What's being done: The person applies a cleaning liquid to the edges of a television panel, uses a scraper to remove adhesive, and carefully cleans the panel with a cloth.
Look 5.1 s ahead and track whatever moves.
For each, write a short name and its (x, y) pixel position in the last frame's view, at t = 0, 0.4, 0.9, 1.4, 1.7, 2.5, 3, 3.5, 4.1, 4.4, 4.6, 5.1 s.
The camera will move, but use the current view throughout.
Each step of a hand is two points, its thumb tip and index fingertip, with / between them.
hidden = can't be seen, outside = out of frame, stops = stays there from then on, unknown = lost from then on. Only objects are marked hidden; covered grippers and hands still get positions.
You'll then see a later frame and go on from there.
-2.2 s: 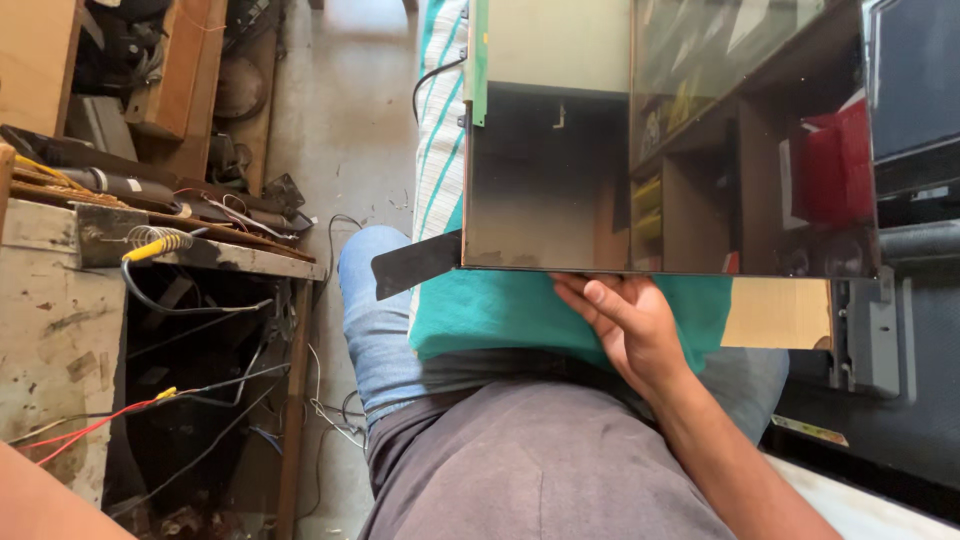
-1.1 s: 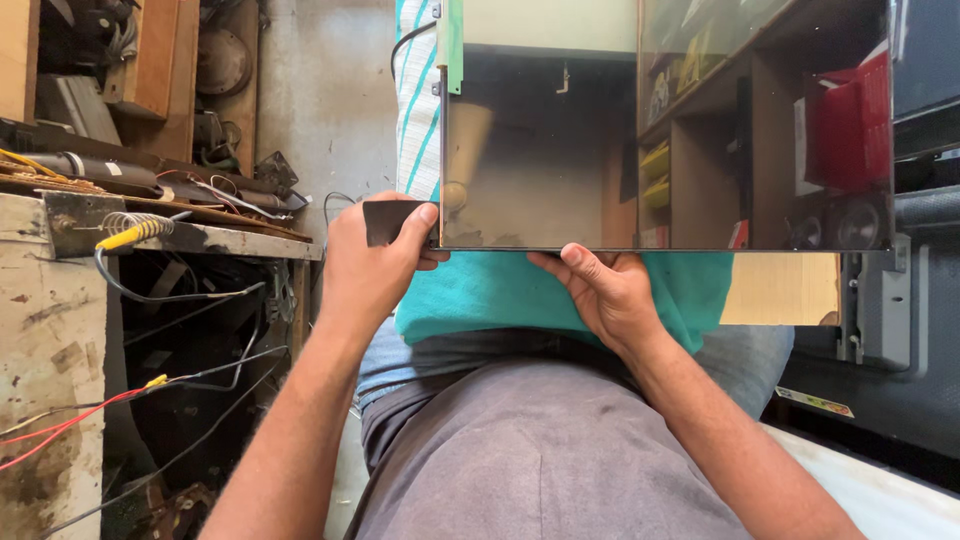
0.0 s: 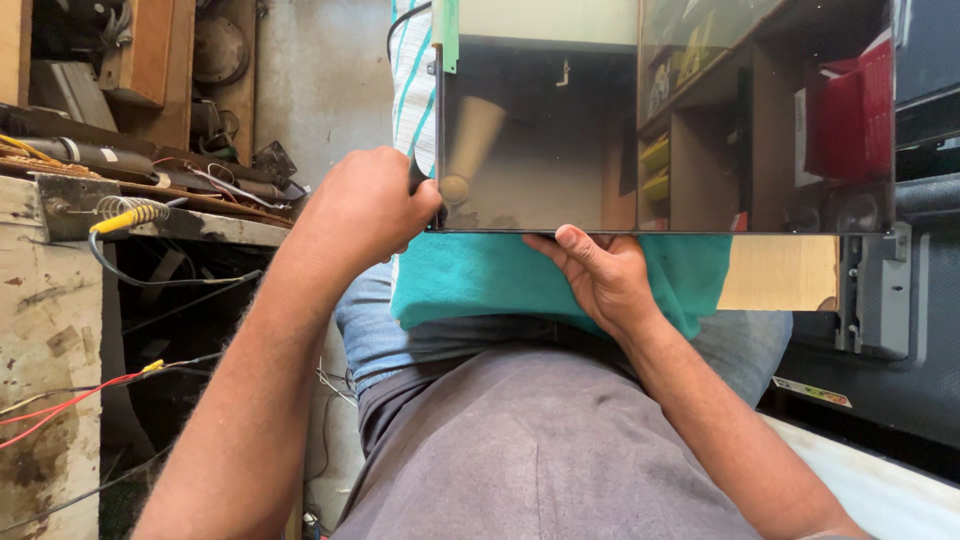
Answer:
glossy television panel: (667, 105) (667, 111) (663, 111) (663, 110) (662, 111) (664, 113) (666, 117) (662, 118) (663, 117) (659, 120) stops
thin black scraper: (418, 177) (388, 191) (389, 217) (374, 192) (366, 173) (392, 176) (369, 201) (368, 197) (371, 156) (385, 155) (385, 154) (373, 128)
left hand: (430, 186)/(399, 218) (436, 203)/(418, 231) (429, 215)/(413, 240) (430, 203)/(409, 228) (422, 183)/(413, 207) (441, 190)/(419, 215) (431, 203)/(424, 224) (429, 194)/(424, 217) (416, 171)/(407, 190) (429, 180)/(420, 191) (428, 178)/(414, 196) (428, 181)/(419, 185)

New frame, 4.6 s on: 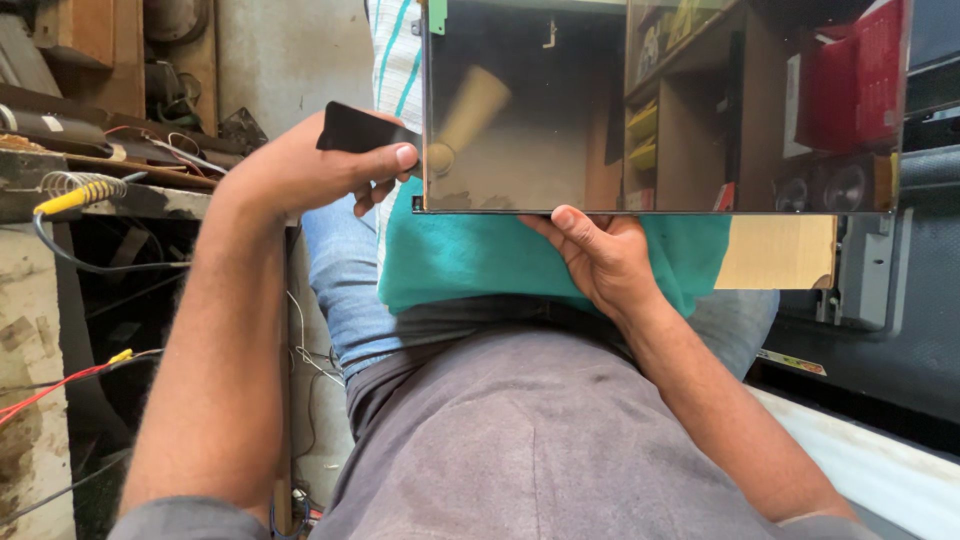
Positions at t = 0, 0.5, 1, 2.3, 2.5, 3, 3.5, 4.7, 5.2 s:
glossy television panel: (663, 94) (661, 97) (662, 101) (666, 112) (668, 114) (666, 113) (665, 115) (670, 53) (585, 20)
thin black scraper: (366, 131) (351, 102) (362, 125) (389, 151) (384, 165) (358, 181) (357, 196) (356, 142) (349, 142)
left hand: (414, 157)/(400, 177) (415, 161)/(404, 165) (422, 168)/(392, 185) (421, 170)/(406, 164) (425, 180)/(413, 178) (426, 184)/(423, 181) (422, 189)/(418, 202) (374, 131)/(378, 133) outside

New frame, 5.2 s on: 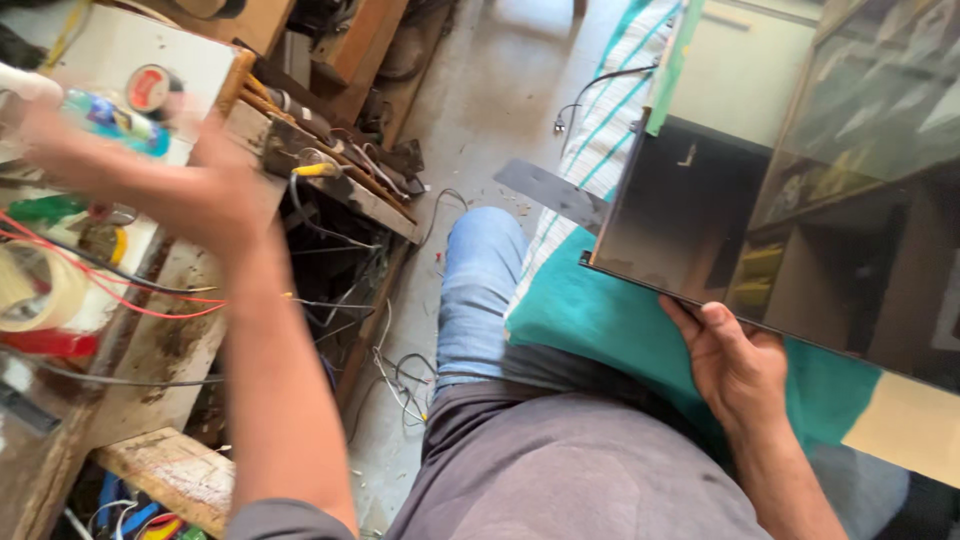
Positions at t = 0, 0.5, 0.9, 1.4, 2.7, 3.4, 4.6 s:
glossy television panel: (802, 165) (864, 203) (857, 233) (859, 254) stops
small blue spray bottle: (108, 118) (369, 230) (557, 310) (594, 320) (592, 325) (595, 322) (636, 335)

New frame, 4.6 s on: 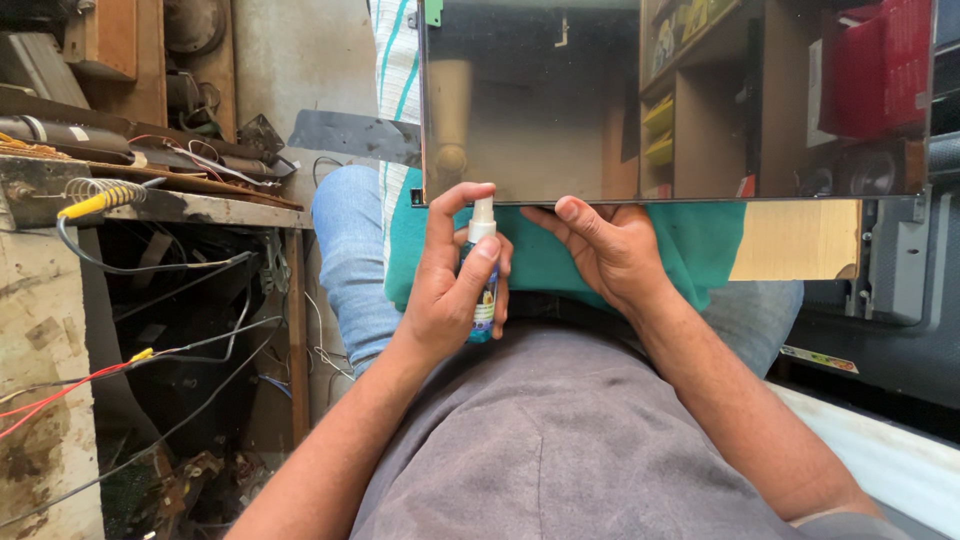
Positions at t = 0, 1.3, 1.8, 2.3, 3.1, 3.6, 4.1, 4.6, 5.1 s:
glossy television panel: (675, 93) (642, 46) (656, 57) (632, 56) (633, 41) (641, 39) (641, 34) (642, 6) outside
thin black scraper: (355, 137) (355, 137) (355, 137) (355, 137) (349, 55) (341, 11) (338, 6) outside outside
right hand: (568, 201)/(556, 177) (544, 216)/(525, 193) (487, 285)/(498, 177) (455, 275)/(438, 178) (474, 277)/(445, 190) (478, 278)/(449, 190) (493, 284)/(480, 206) (556, 249)/(547, 205) (582, 211)/(563, 182)

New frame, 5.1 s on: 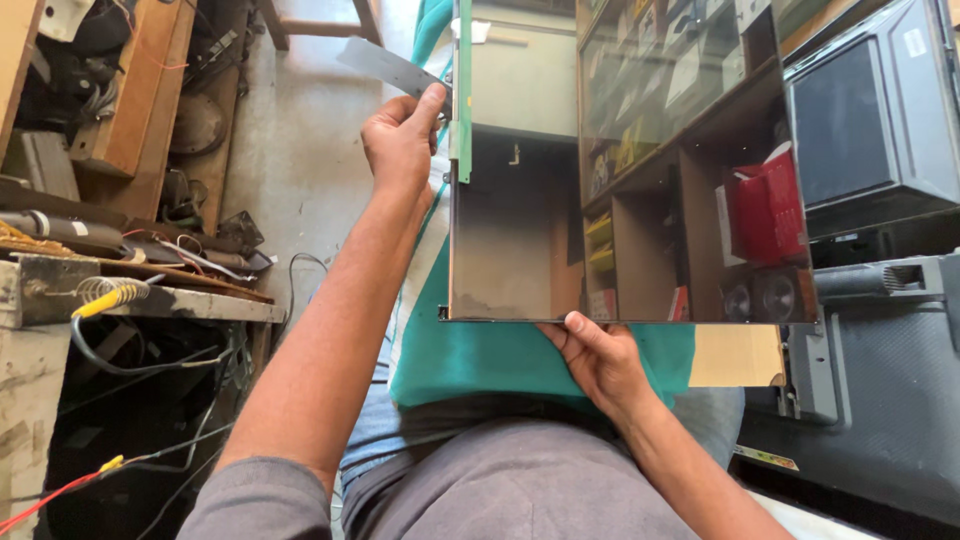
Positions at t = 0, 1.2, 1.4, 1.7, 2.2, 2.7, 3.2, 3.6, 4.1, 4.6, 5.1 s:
glossy television panel: (622, 150) (614, 86) (622, 95) (630, 107) (652, 110) (663, 105) (645, 95) (626, 103) (575, 127) (557, 134) (543, 183)
thin black scraper: (393, 71) (398, 1) outside outside (452, 60) (452, 60) (452, 60) (452, 60) (452, 60) (452, 60) (691, 275)
left hand: (438, 89)/(433, 121) (444, 17)/(447, 37) (447, 7)/(452, 26) (454, 12)/(455, 38) outside outside outside (321, 39)/(282, 78) (310, 165)/(269, 212) (404, 325)/(374, 318) (402, 346)/(380, 336)
right hand: (573, 317)/(554, 289) (600, 320)/(586, 287) (620, 331)/(603, 293) (656, 350)/(636, 313) (740, 353)/(715, 315) (848, 347)/(808, 328) (850, 277)/(826, 273) (867, 323)/(931, 314) (918, 248)/(923, 232) outside (725, 265)/(707, 250)

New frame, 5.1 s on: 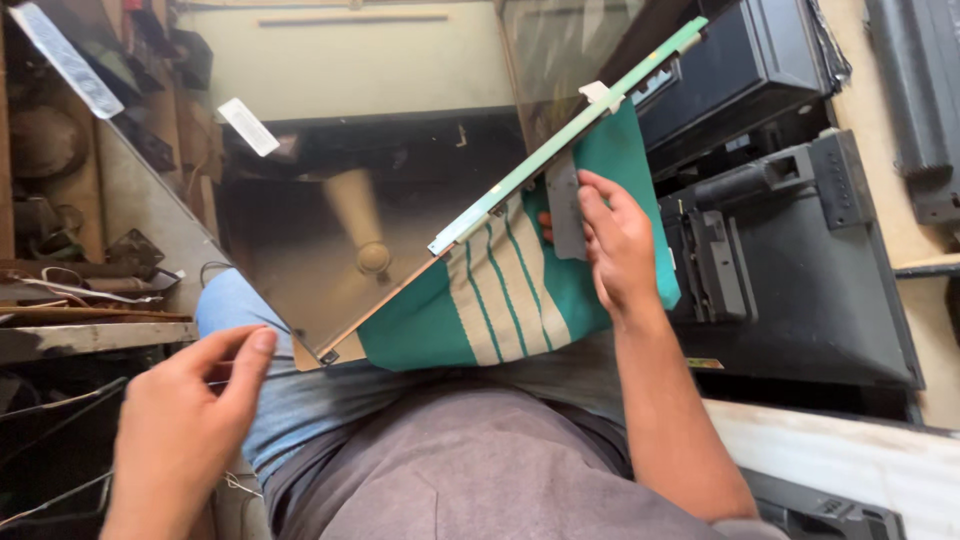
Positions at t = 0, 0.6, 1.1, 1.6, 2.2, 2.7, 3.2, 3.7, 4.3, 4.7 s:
glossy television panel: (367, 112) (367, 112) (367, 112) (367, 112) (367, 112) (367, 112) (367, 112) (367, 112) (367, 112) (328, 173)
thin black scraper: (566, 207) (567, 199) (544, 230) (532, 242) (524, 268) (504, 274) (505, 275) (496, 277) (488, 284) (464, 299)
left hand: (270, 340)/(254, 335) (269, 387)/(270, 395) (276, 372)/(271, 389) (277, 366)/(270, 384) (277, 367)/(269, 385) (277, 366)/(272, 384) (277, 364)/(271, 388) (272, 362)/(274, 387) (273, 354)/(282, 377) (299, 354)/(320, 372)
right hand: (592, 190)/(576, 179) (564, 164)/(554, 188) (531, 196)/(531, 226) (517, 216)/(520, 240) (492, 230)/(498, 254) (482, 245)/(487, 267) (479, 233)/(472, 255) (469, 243)/(468, 268) (463, 241)/(456, 268) (436, 259)/(429, 287)

